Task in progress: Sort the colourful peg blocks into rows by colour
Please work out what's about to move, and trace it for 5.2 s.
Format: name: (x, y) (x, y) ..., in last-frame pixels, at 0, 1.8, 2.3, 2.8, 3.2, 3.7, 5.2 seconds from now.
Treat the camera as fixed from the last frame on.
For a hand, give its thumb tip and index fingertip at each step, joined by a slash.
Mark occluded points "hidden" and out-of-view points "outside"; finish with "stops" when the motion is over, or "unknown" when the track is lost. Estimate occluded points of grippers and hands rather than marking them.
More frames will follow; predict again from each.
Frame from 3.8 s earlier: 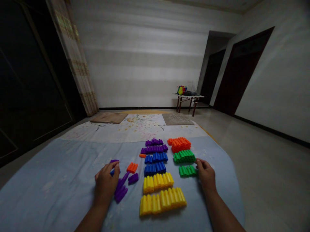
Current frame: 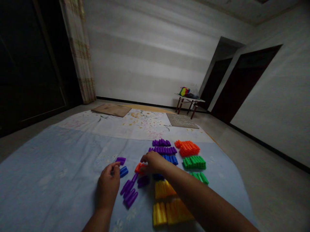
orange three-peg block: (139, 168) (184, 142) hidden hidden hidden hidden hidden
purple peg block: (121, 160) (121, 160) (121, 160) (121, 160) (121, 160) (119, 161) (173, 149)
right hand: (141, 171)/(141, 162) (188, 144)/(181, 139) (188, 135)/(189, 136) (192, 132)/(188, 133) (172, 146)/(169, 145) (120, 166)/(119, 159) (173, 150)/(173, 147)

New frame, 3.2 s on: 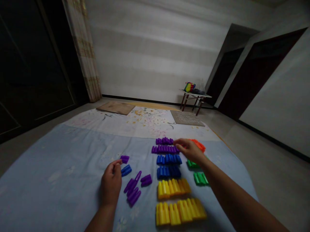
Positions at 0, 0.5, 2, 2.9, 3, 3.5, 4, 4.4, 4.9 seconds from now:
purple peg block: (124, 159) (123, 159) (176, 148) hidden hidden hidden hidden hidden hidden
blue peg block: (126, 170) (126, 170) (126, 170) (126, 170) (126, 170) (125, 169) (124, 169) (121, 169) (147, 158)
left hand: (118, 164)/(121, 162) (107, 166)/(111, 160) (110, 164)/(115, 160) (118, 163)/(121, 160) (121, 163)/(122, 161) (131, 169)/(129, 165) (131, 165)/(122, 165) (128, 170)/(121, 164) (151, 163)/(148, 154)
right hand: (176, 145)/(172, 144) (123, 164)/(123, 157) (176, 149)/(177, 145) (193, 166)/(191, 165) (193, 167)/(190, 165) (194, 166)/(189, 166) (195, 166)/(190, 167) (195, 167)/(191, 169) (197, 165)/(192, 167)

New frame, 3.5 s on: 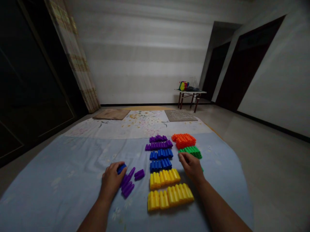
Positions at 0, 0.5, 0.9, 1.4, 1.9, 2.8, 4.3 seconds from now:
blue peg block: (121, 168) (119, 169) (117, 169) (138, 155) (155, 155) stops
purple single-peg block: (131, 173) (131, 173) (131, 173) (131, 173) (131, 173) (131, 173) (130, 163)
left hand: (126, 167)/(124, 164) (124, 163)/(118, 165) (123, 169)/(117, 164) (142, 159)/(140, 152) (159, 164)/(159, 157) (139, 155)/(136, 154) (133, 168)/(133, 161)

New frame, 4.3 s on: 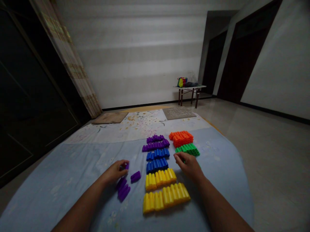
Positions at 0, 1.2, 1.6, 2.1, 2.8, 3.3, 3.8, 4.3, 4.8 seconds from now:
purple single-peg block: (126, 166) (145, 146) hidden hidden hidden hidden hidden hidden hidden
purple peg block: (122, 184) (122, 184) (122, 184) (123, 186) (121, 180) (122, 178) (128, 167) (153, 142) (159, 140)
left hand: (129, 171)/(130, 163) (149, 149)/(148, 144) (128, 153)/(129, 154) (123, 179)/(123, 180) (125, 182)/(125, 176) (125, 178)/(121, 177) (130, 170)/(127, 161) (154, 146)/(154, 137) (160, 144)/(161, 136)
right hand: (176, 156)/(173, 159) (176, 156)/(173, 158) (177, 157)/(174, 156) (182, 151)/(181, 151) (206, 150)/(204, 153) (203, 150)/(202, 153) (197, 151)/(195, 151) (200, 148)/(198, 149) (199, 147)/(197, 149)

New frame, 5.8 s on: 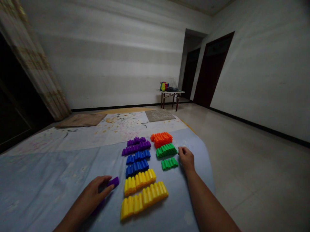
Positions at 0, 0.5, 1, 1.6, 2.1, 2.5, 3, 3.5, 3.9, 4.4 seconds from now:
purple peg block: (114, 182) (113, 183) (108, 183) (108, 179) (132, 147) (136, 145) hidden hidden hidden hidden
purple peg block: (100, 206) (100, 206) (100, 206) (100, 206) (100, 206) (100, 206) (100, 206) (96, 207) (94, 205) (113, 164)
left hand: (115, 185)/(114, 179) (114, 189)/(114, 181) (99, 183)/(102, 172) (110, 182)/(109, 178) (132, 151)/(134, 144) (137, 149)/(138, 143) (114, 165)/(114, 162) (91, 222)/(108, 196) (94, 220)/(104, 192) (117, 168)/(115, 160)

